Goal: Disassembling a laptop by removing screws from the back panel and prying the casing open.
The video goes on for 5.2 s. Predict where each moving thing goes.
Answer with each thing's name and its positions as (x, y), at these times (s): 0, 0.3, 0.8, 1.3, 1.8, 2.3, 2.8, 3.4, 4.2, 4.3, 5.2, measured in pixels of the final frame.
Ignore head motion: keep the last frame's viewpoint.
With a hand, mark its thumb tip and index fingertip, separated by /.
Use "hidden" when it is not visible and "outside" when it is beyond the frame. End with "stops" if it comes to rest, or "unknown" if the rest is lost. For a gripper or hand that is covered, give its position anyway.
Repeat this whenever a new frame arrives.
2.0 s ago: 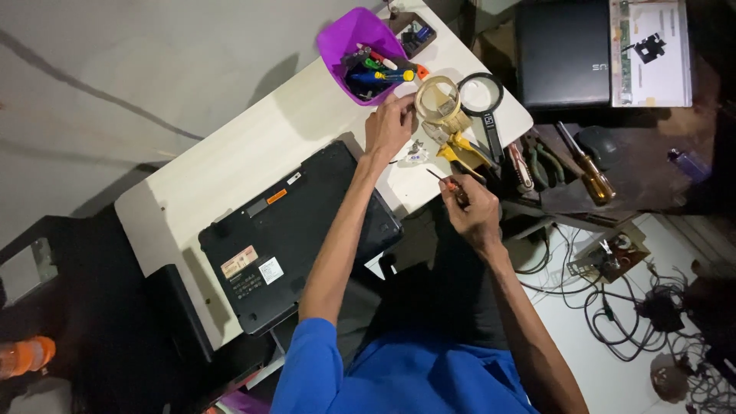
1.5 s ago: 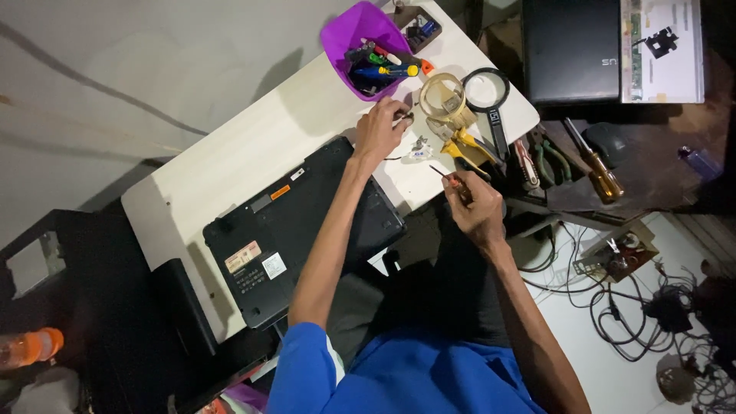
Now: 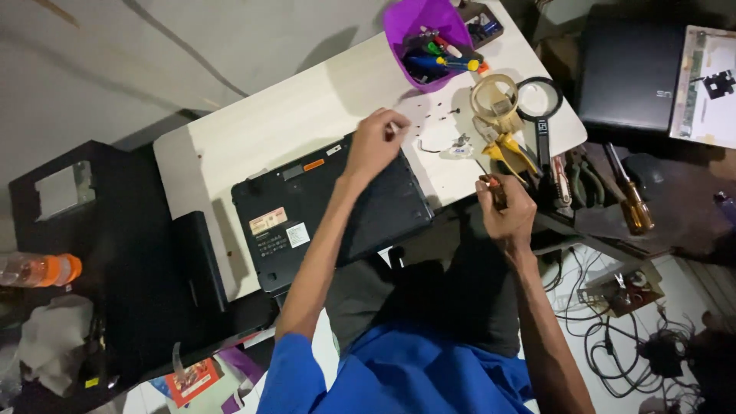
small orange-handled screwdriver: (491, 182) (464, 160) (383, 97) (365, 91) (361, 93) (360, 94) (342, 85) (332, 87) (343, 76) (350, 78) (358, 84)
left hand: (404, 130)/(406, 124) (358, 119)/(359, 117) (366, 120)/(362, 120) (355, 113)/(354, 108) (356, 114)/(347, 97) (355, 116)/(348, 99) (348, 116)/(337, 101) (342, 120)/(336, 103) (356, 118)/(352, 109) (363, 120)/(361, 116) (367, 120)/(366, 104)
right hand: (479, 183)/(485, 178) (467, 165)/(459, 157) (394, 99)/(388, 90) (373, 88)/(368, 81) (365, 91)/(363, 84) (364, 96)/(363, 90) (341, 93)/(338, 74) (335, 92)/(331, 77) (333, 87)/(336, 61) (346, 88)/(343, 63) (357, 94)/(355, 73)

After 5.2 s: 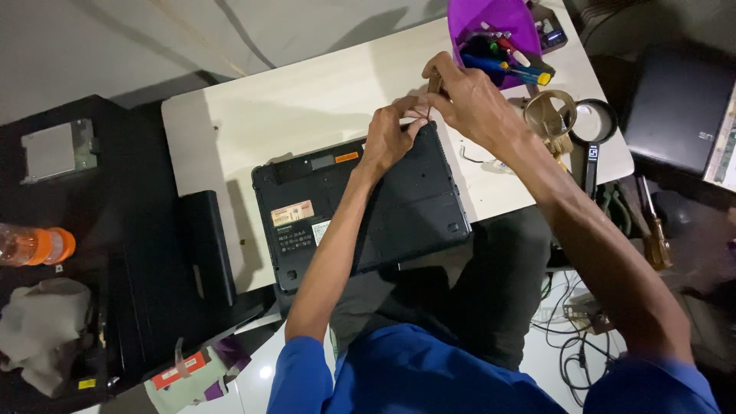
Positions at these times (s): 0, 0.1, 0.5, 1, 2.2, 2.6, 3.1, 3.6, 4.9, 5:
small orange-handled screwdriver: (434, 87) (434, 88) (431, 91) (434, 93) (431, 106) hidden hidden hidden hidden hidden
left hand: (423, 124)/(425, 106) (423, 125)/(423, 104) (421, 125)/(426, 109) (418, 125)/(425, 110) (429, 120)/(425, 119) stops
right hand: (429, 98)/(435, 75) (429, 98)/(434, 75) (427, 101)/(428, 81) (426, 104)/(436, 82) (433, 102)/(433, 93) (430, 109)/(429, 99) (440, 110)/(436, 97) (441, 105)/(438, 97) (421, 106)/(436, 93) (437, 98)/(441, 94)

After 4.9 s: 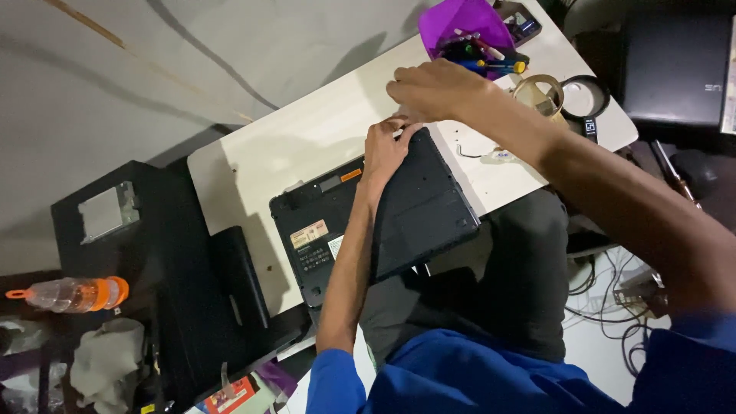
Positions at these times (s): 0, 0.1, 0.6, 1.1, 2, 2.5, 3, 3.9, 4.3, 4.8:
small orange-handled screwdriver: hidden hidden hidden hidden (421, 118) (417, 117) (417, 121) (422, 119) (416, 114) (408, 106)
left hand: (417, 126)/(414, 126) (417, 126)/(415, 125) (415, 126)/(413, 124) (395, 128)/(405, 121) (398, 133)/(410, 129) (403, 135)/(413, 131) (402, 135)/(412, 128) (406, 133)/(411, 129) (411, 129)/(409, 128) (404, 122)/(404, 124)
right hand: (403, 111)/(415, 97) (416, 101)/(419, 97) (419, 107)/(416, 102) (421, 109)/(419, 97) (434, 104)/(440, 100) (430, 108)/(428, 108) (427, 107)/(419, 103) (427, 101)/(430, 100) (426, 104)/(429, 96) (419, 99)/(408, 99)

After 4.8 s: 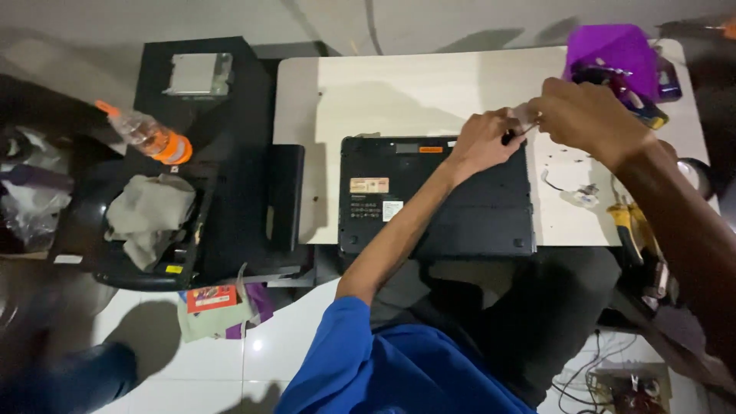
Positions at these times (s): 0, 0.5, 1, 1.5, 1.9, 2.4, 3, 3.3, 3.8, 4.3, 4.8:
small orange-handled screwdriver: (536, 123) (540, 127) (517, 123) (398, 171) (338, 230) hidden hidden hidden (327, 241) hidden hidden
left hand: (520, 136)/(517, 138) (525, 137)/(519, 135) (502, 135)/(494, 133) (389, 199)/(389, 198) (345, 255)/(343, 251) (335, 261)/(333, 253) (325, 257)/(334, 249) (324, 256)/(329, 249) (330, 254)/(329, 246) (327, 254)/(329, 249) (333, 256)/(326, 249)
right hand: (553, 121)/(539, 116) (554, 120)/(562, 123) (531, 112)/(537, 106) (410, 177)/(415, 161) (347, 232)/(358, 219) (331, 236)/(334, 230) (328, 228)/(338, 228) (328, 227)/(338, 229) (337, 229)/(338, 228) (333, 233)/(340, 236) (330, 252)/(333, 250)

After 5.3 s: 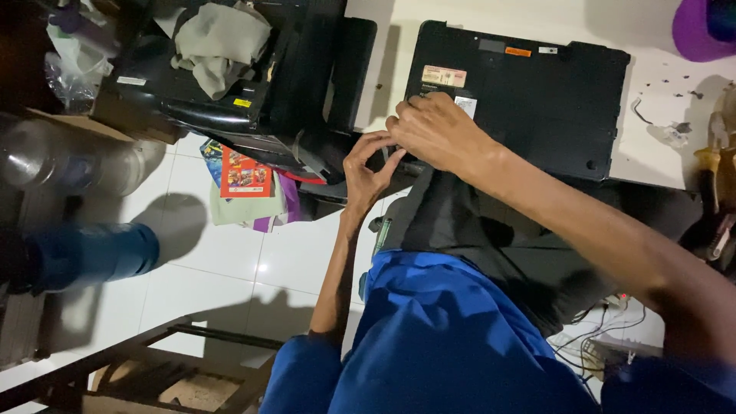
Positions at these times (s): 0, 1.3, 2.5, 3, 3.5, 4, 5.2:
right hand: (402, 126)/(414, 131) (382, 114)/(408, 131) (399, 122)/(411, 125) (392, 123)/(407, 130) (388, 121)/(407, 130) (392, 134)/(401, 127) (405, 126)/(405, 119)

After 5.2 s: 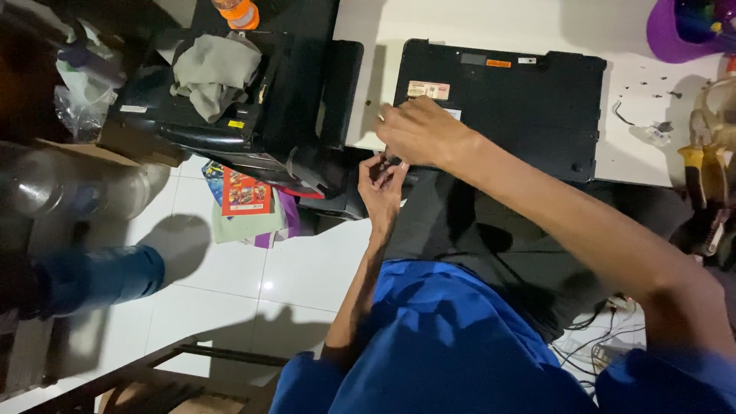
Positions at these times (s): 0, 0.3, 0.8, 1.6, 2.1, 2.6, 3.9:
left hand: (405, 163)/(386, 157) (408, 162)/(385, 157) (397, 173)/(387, 159) (388, 175)/(380, 159) (392, 171)/(381, 160) (390, 170)/(379, 163) (386, 176)/(366, 158)
right hand: (395, 138)/(394, 132) (395, 139)/(404, 138) (398, 142)/(392, 129) (395, 135)/(408, 131) (392, 143)/(400, 139) (388, 145)/(394, 141) (362, 150)/(362, 152)

